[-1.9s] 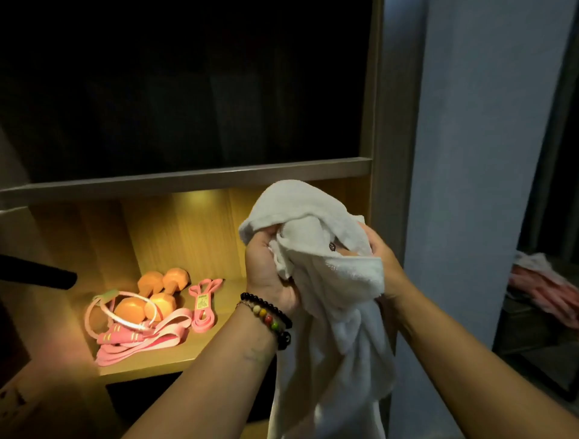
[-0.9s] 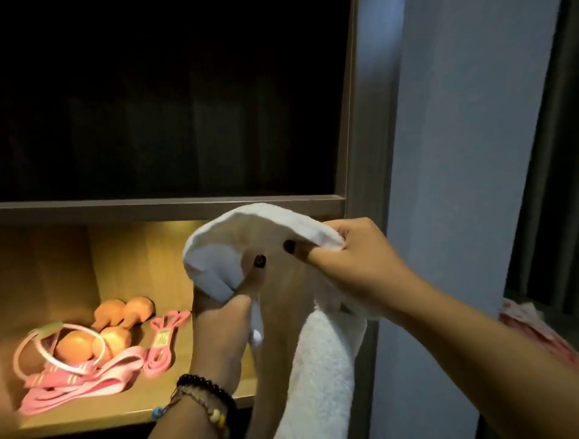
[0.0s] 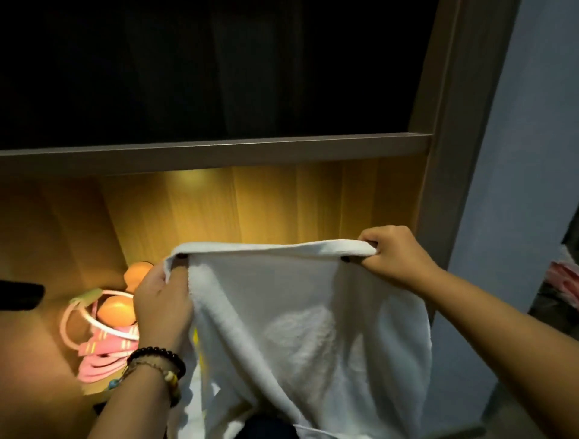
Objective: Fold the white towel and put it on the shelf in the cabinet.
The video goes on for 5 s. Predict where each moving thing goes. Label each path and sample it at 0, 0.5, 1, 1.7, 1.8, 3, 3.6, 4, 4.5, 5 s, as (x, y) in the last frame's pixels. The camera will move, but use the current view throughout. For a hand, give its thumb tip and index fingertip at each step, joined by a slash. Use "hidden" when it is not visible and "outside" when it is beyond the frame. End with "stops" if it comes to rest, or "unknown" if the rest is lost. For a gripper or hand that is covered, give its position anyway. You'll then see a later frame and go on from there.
white towel: (303, 335) (289, 299) (328, 297) (426, 304) (419, 309) (293, 360) (339, 319) (378, 334) outside outside
left hand: (185, 254)/(196, 274) (285, 219)/(285, 203) (271, 210)/(286, 217) (417, 249)/(415, 255) (396, 244)/(406, 254) (224, 273)/(231, 270) (230, 260)/(243, 259) (232, 223)/(263, 211) (267, 376)/(291, 382) (258, 404)/(277, 414)
right hand: (350, 257)/(351, 253) (280, 202)/(270, 191) (370, 255)/(371, 245) (435, 218)/(426, 216) (429, 217)/(416, 222) (337, 353)/(340, 373) (408, 212)/(403, 206) (355, 182)/(383, 171) (312, 382)/(330, 385) (364, 429)/(385, 426)

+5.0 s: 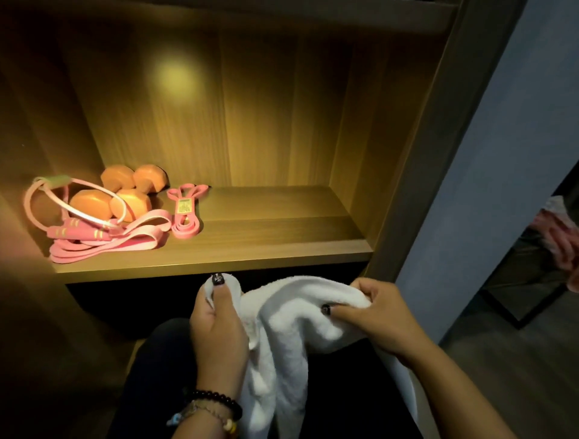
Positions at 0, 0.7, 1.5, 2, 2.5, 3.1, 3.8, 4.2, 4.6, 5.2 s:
white towel: (288, 337) (305, 333) (343, 346) (298, 310) (297, 292) (282, 314) (303, 299) (284, 322) (281, 322) (293, 361)
left hand: (220, 275)/(238, 285) (282, 290)/(301, 298) (336, 296)/(336, 325) (219, 224)/(237, 243) (234, 188)/(270, 191) (209, 203)/(227, 220) (261, 193)/(273, 223) (188, 234)/(210, 249) (213, 245)/(235, 270) (248, 292)/(269, 306)
right hand: (325, 311)/(346, 311) (297, 344)/(311, 343) (348, 360)/(333, 346) (360, 310)/(374, 332) (290, 227)/(288, 232) (333, 270)/(356, 301) (267, 186)/(298, 228) (283, 253)/(313, 281) (276, 241)/(307, 282) (284, 306)/(290, 320)

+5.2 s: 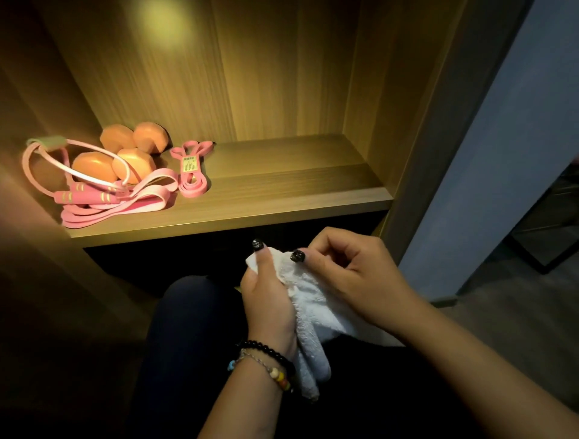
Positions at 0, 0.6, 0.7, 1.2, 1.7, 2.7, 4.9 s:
white towel: (312, 310) (327, 295) (328, 295) (328, 307) (331, 288) (360, 109) (231, 226)
left hand: (261, 244)/(284, 257) (229, 243)/(265, 241) (237, 233)/(268, 224) (251, 243)/(276, 271) (220, 224)/(245, 242) outside unknown
right hand: (299, 253)/(307, 268) (367, 246)/(359, 239) (349, 245)/(334, 239) (321, 269)/(332, 269) (367, 250)/(397, 267) outside (310, 129)/(317, 130)

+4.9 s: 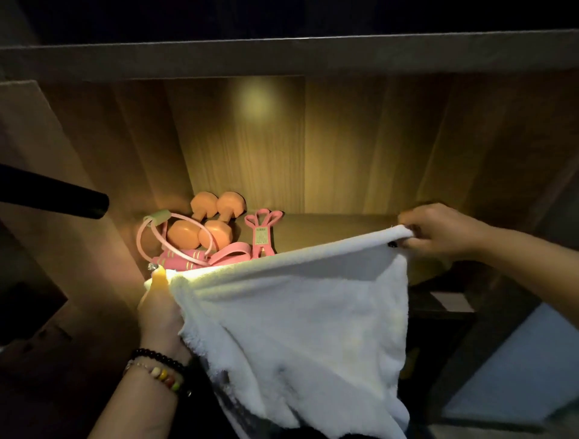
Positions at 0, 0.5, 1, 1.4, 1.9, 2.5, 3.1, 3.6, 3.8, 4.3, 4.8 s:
white towel: (303, 330) (380, 322) (428, 307) (386, 328) (338, 334) (344, 329) (348, 288) (401, 189) (443, 127) (433, 137) (348, 286)
right hand: (394, 244)/(401, 247) (483, 253)/(502, 270) (485, 252)/(461, 228) (368, 257)/(356, 256) (293, 272)/(307, 251) (302, 270)/(307, 268) (309, 242)/(315, 254) (381, 27)/(406, 36) outside outside (371, 312)/(369, 287)

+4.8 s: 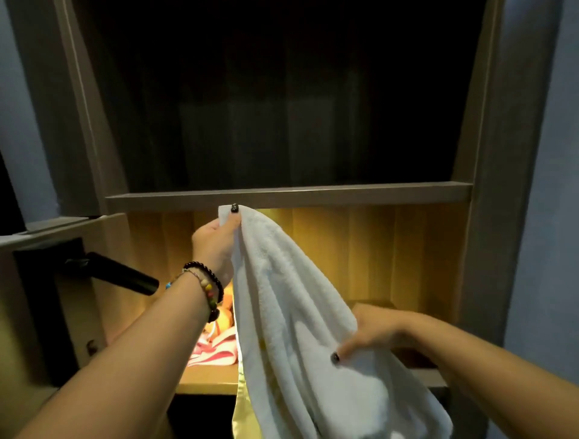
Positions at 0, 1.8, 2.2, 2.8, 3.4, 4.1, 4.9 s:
white towel: (312, 339) hidden (315, 321) (312, 385) (311, 408) outside outside

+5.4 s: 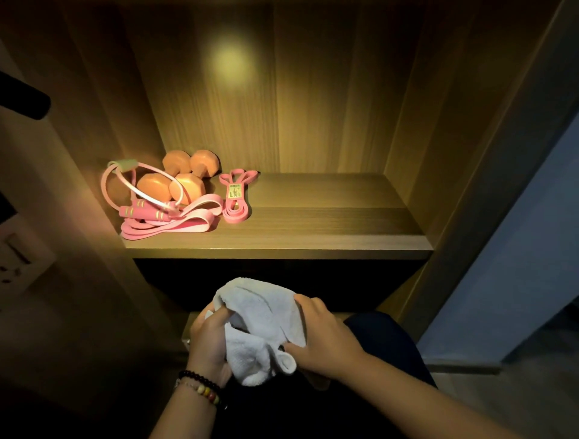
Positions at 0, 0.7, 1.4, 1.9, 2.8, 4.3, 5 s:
white towel: (258, 328) (283, 316) (297, 317) (320, 302) (346, 273) (288, 287) (328, 328)
left hand: (242, 304)/(245, 295) (242, 299)/(238, 298) (281, 303)/(254, 283) (250, 327)/(249, 306) (204, 216)/(203, 214) (271, 233)/(253, 231) (315, 275)/(303, 259)
right hand: (279, 342)/(288, 295) (378, 291)/(361, 291) (384, 287)/(397, 298) (430, 230)/(442, 239) (504, 213)/(518, 224) (306, 241)/(302, 246) (319, 251)/(319, 262)

